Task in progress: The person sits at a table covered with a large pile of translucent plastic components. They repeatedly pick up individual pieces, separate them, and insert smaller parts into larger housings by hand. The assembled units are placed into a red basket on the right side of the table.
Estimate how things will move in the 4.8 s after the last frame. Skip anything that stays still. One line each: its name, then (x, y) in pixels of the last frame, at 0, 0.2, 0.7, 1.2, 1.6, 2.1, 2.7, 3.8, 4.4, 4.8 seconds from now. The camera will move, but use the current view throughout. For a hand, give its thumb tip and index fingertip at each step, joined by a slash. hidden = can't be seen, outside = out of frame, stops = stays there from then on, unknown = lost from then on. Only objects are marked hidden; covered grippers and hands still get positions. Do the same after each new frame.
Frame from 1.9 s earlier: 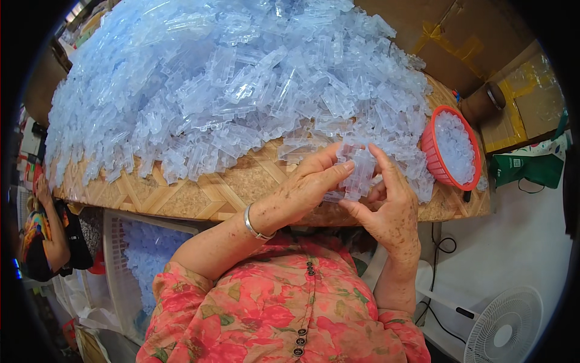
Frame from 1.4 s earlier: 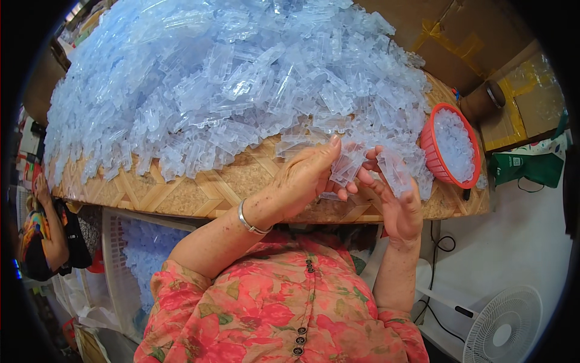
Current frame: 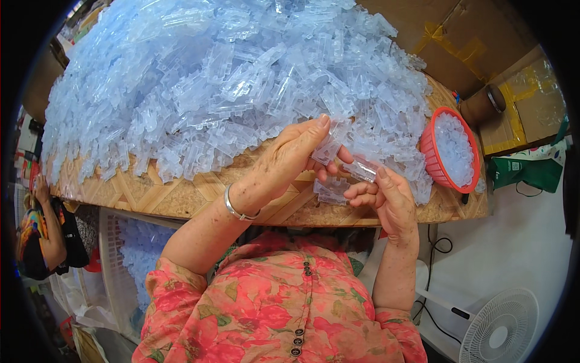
clear plastic housing half: (332, 142) (329, 143) (332, 148) (338, 149) (337, 149) (336, 148) (335, 148) (340, 141) (345, 145) (348, 149)
clear plastic shell piece: (362, 169) (357, 167) (356, 169) (403, 111) hidden hidden hidden hidden hidden hidden
clear plastic mating half: hidden hidden hidden hidden hidden (407, 39) (392, 135) (349, 146) (358, 150) (359, 152)
left hand: (323, 113)/(346, 136) (328, 113)/(342, 145) (336, 127)/(344, 146) (343, 163)/(342, 136) (346, 172)/(346, 140) (345, 171)/(344, 145) (338, 143)/(335, 145) (327, 128)/(338, 131) (330, 135)/(348, 125) (335, 143)/(356, 133)
right hand: (384, 164)/(356, 157) (371, 164)/(353, 157) (367, 168)/(361, 162) (397, 116)/(400, 109) (382, 56)/(394, 48) (404, 43)/(405, 47) (398, 136)/(392, 131) (353, 162)/(359, 149) (337, 174)/(368, 144) (341, 175)/(368, 123)

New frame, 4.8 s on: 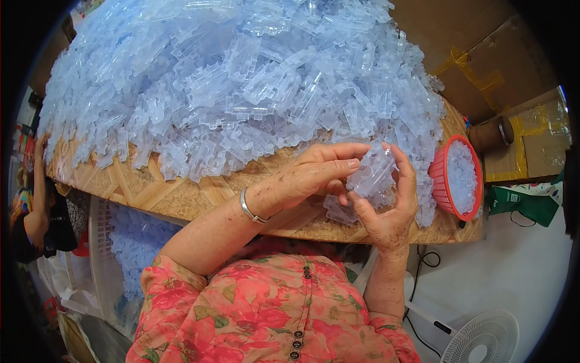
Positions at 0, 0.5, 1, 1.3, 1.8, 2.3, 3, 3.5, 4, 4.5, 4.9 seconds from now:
clear plastic housing half: (367, 170) (366, 171) (366, 173) (366, 170) (368, 171) (368, 173) (367, 173) (367, 174) (375, 171) (369, 187) (360, 166)
clear plastic mating half: (377, 174) (374, 176) (372, 177) (371, 173) (372, 175) (372, 177) (371, 176) (370, 177) (378, 175) (371, 192) (361, 171)
left hand: (358, 164)/(375, 153) (358, 167)/(373, 154) (360, 168)/(375, 156) (359, 165)/(376, 153) (361, 170)/(377, 154) (359, 171)/(377, 156) (362, 167)/(375, 160) (363, 168)/(376, 160) (365, 194)/(376, 156) (356, 199)/(369, 174) (353, 182)/(356, 154)
right hand: (355, 194)/(390, 147) (353, 193)/(388, 147) (350, 190)/(387, 148) (348, 192)/(390, 150) (348, 192)/(389, 146) (348, 193)/(389, 150) (344, 194)/(387, 149) (344, 195)/(386, 150) (353, 188)/(401, 148) (368, 199)/(383, 179) (470, 193)/(476, 183)

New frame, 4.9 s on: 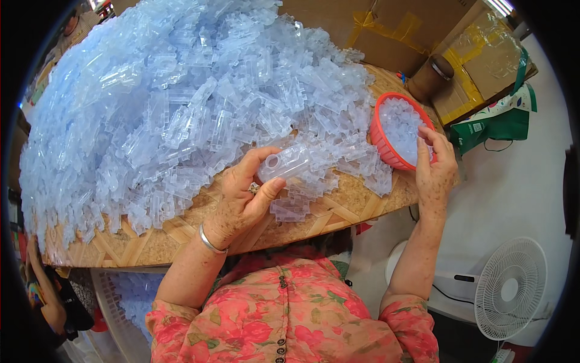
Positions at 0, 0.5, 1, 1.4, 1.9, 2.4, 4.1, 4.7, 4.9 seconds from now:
clear plastic housing half: (285, 163) (278, 157) (252, 203) (253, 217) (253, 215) (247, 215) (227, 231) (228, 236) (227, 237)
clear plastic mating half: (288, 167) (281, 160) (255, 206) (255, 218) (256, 217) (250, 215) (229, 232) (230, 237) (229, 238)
small round plastic cap: hidden hidden (413, 129) (352, 201) (351, 187) (316, 203) (226, 226) (216, 236) (212, 239)
left hand: (283, 180)/(279, 154) (276, 173)/(270, 149) (252, 219)/(243, 194) (249, 230)/(243, 208) (251, 228)/(245, 205) (247, 227)/(237, 209) (225, 231)/(230, 212) (224, 234)/(233, 221) (224, 235)/(233, 223)
right hand: (419, 141)/(422, 129) (394, 133)/(399, 132) (400, 125)/(402, 125) (354, 200)/(356, 200) (350, 195)/(354, 186) (315, 210)/(315, 197) (229, 228)/(236, 221) (225, 231)/(237, 224) (226, 233)/(237, 223)

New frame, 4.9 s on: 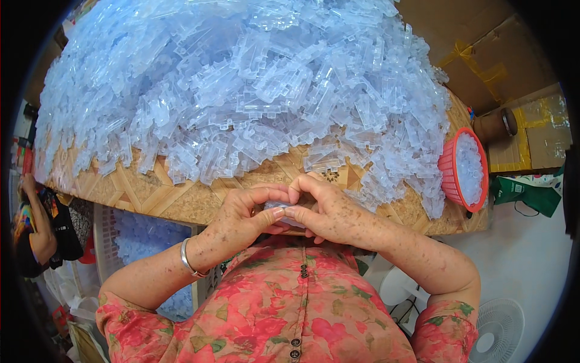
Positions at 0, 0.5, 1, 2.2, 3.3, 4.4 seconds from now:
clear plastic housing half: (285, 214) (263, 221) hidden hidden hidden hidden
clear plastic mating half: (286, 216) (266, 224) hidden hidden hidden hidden
small round plastic cap: (266, 211) (253, 217) hidden hidden hidden hidden
clear plastic mating half: (353, 203) (353, 203) (353, 203) (355, 201) (364, 190) (359, 178)
clear plastic housing half: (324, 159) (324, 159) (324, 159) hidden (348, 186) (342, 172)
left hand: (283, 211)/(294, 200) (257, 226)/(263, 208) (217, 249)/(218, 211) (327, 181)/(342, 141) (343, 176)/(362, 173) (352, 191)/(352, 154)
right hand: (286, 209)/(298, 202) (302, 204)/(303, 189) (351, 175)/(353, 166) (364, 203)/(371, 195) (364, 197)/(370, 179) (358, 198)/(370, 179)

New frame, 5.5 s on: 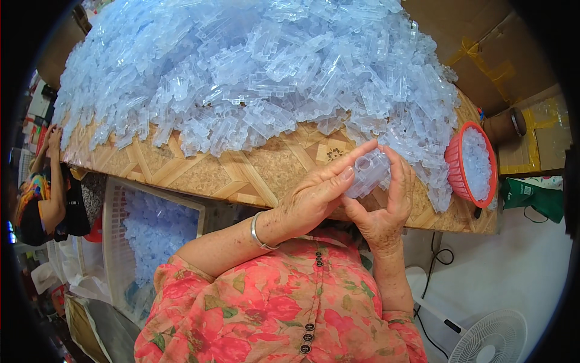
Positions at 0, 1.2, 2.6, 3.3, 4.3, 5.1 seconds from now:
clear plastic mating half: (372, 175) (374, 187) (334, 180) (340, 179) stops
clear plastic housing half: (366, 172) (370, 183) (333, 177) (337, 177) stops
small round plastic cap: hidden hidden hidden (461, 158) (396, 193) (351, 179)
right hand: (340, 191)/(383, 149) (340, 206)/(388, 164) (454, 157)/(464, 143) (460, 163)/(464, 153) (393, 201)/(399, 189) (349, 186)/(355, 169)

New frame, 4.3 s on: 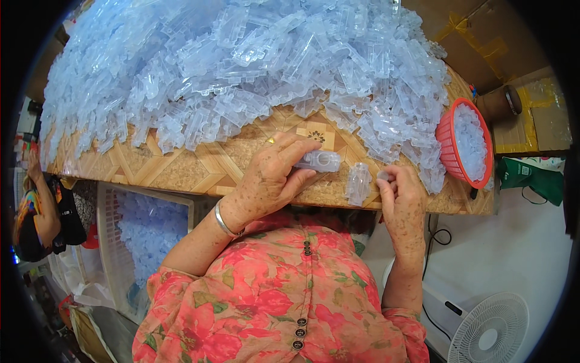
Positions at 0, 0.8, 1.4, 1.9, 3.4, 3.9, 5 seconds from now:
clear plastic mating half: (320, 163) (323, 163) (319, 170) (299, 172) (296, 165) (290, 177) hidden
clear plastic housing half: (318, 161) (320, 162) (317, 168) (296, 170) (294, 163) (288, 176) hidden
small round plastic cap: (384, 175) (332, 163) (323, 167) (305, 169) hidden hidden hidden
left hand: (311, 173)/(319, 147) (316, 173)/(320, 149) (310, 177)/(319, 153) (295, 179)/(295, 155) (296, 169)/(306, 149) (296, 179)/(306, 165) (183, 237)/(179, 200)
right hand: (382, 183)/(387, 170) (332, 170)/(337, 152) (322, 175)/(329, 151) (308, 167)/(308, 158) (296, 156)/(292, 156) (293, 166)/(300, 167) (362, 171)/(380, 153)

